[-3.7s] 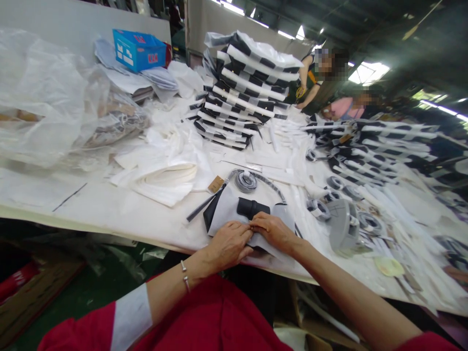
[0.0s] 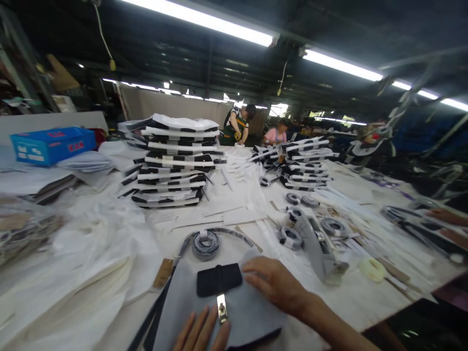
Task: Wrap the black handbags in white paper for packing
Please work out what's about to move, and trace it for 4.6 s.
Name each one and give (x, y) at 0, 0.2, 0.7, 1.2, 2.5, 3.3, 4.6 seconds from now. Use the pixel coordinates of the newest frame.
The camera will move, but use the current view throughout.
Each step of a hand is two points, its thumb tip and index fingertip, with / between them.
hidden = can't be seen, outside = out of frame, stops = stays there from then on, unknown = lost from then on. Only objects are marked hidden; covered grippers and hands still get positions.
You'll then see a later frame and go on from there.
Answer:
black handbag with translucent cover: (219, 297) (219, 297) (219, 297) (231, 298) (225, 275) (226, 280) (223, 281)
long white foam stick: hidden hidden (227, 180) (234, 194) outside stops
right hand: (247, 277)/(241, 271) (232, 209)/(230, 201) (226, 194)/(230, 191) (275, 213)/(276, 206) (297, 332)/(302, 304) (251, 337)/(233, 318) (243, 334)/(234, 315)

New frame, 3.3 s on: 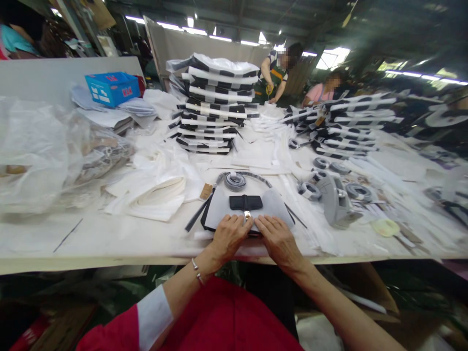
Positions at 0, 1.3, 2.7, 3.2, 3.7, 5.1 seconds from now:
white rectangular foam pad: (262, 170) (262, 170) (262, 170) (263, 171) (274, 163) (234, 204)
left hand: (246, 227)/(251, 219) (246, 232)/(253, 221) (235, 227)/(245, 221) unknown
right hand: (264, 232)/(253, 220) (258, 231)/(253, 220) (247, 231)/(244, 223) (274, 171)/(267, 170) (281, 156)/(277, 155) (237, 196)/(235, 192)

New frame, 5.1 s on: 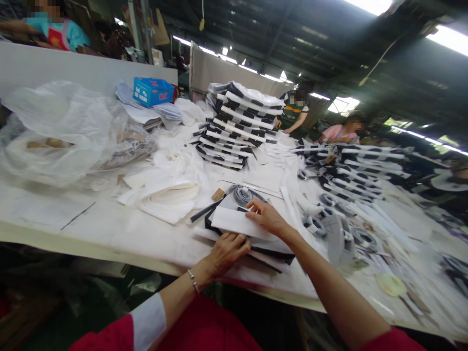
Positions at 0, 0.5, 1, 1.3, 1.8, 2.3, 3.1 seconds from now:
white rectangular foam pad: (241, 222) (243, 230) (242, 228) (241, 227) (250, 228) stops
right hand: (248, 215)/(246, 210) (249, 226)/(249, 228) (249, 223)/(248, 225) (250, 233)/(247, 233) (252, 247)/(248, 230) (247, 252)/(247, 235) (255, 249)/(251, 236)

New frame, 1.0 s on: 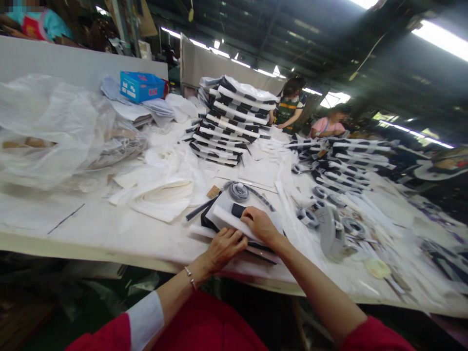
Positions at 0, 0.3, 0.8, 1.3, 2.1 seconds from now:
right hand: (245, 218)/(244, 220) (246, 228)/(243, 228) (249, 241)/(244, 226) (244, 247)/(243, 230) (251, 243)/(248, 231)

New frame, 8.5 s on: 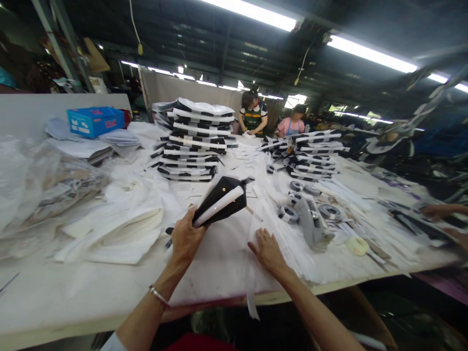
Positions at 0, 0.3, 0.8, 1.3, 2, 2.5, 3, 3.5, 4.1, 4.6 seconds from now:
black handbag with translucent cover: (218, 202) (226, 221) (233, 233) stops
long white foam stick: (214, 209) (219, 235) (229, 253) (227, 260) stops
white rectangular foam pad: (207, 198) (213, 217) (232, 235) (233, 241) stops
thin white paper band: (250, 268) (236, 287) (249, 283) (256, 286) (262, 272) (250, 243) (250, 253) (251, 255) stops
left hand: (205, 221)/(197, 207) (209, 236)/(216, 220) (227, 246)/(235, 236) (229, 250)/(237, 240) (232, 246)/(238, 237) (231, 252)/(242, 237) (233, 253)/(244, 242) (232, 256)/(245, 245) (234, 263)/(246, 251) (237, 272)/(249, 261)
right hand: (249, 244)/(255, 232) (230, 262)/(234, 241) (258, 214)/(257, 217) (255, 224)/(247, 217) (241, 204)/(243, 202) (243, 244)/(248, 245) (264, 297)/(259, 283) (262, 288)/(257, 292) (260, 279)/(248, 275) (260, 285)/(249, 285)

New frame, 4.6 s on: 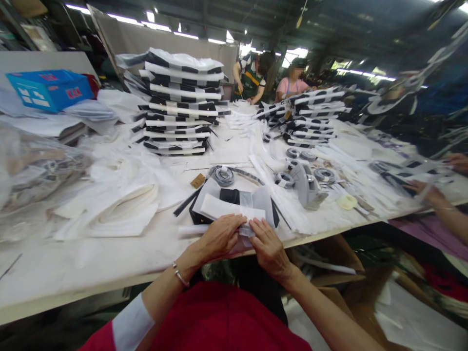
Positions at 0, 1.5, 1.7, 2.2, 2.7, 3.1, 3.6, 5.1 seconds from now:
thin white paper band: (246, 220) (247, 215) (247, 215) (247, 216) (247, 214) (246, 211) stops
left hand: (236, 233)/(247, 223) (236, 224)/(244, 226) (234, 226)/(244, 227) (238, 221)/(243, 224) (241, 219)/(241, 224) (239, 217)/(239, 221) (237, 220)/(240, 220) (239, 227)/(249, 221)
right hand: (257, 241)/(248, 242) (255, 216)/(250, 217) (250, 221)/(249, 222) (254, 225)/(249, 229) (249, 220)/(251, 227) (249, 216)/(249, 221) (249, 216)/(251, 219) (317, 181)/(317, 184)

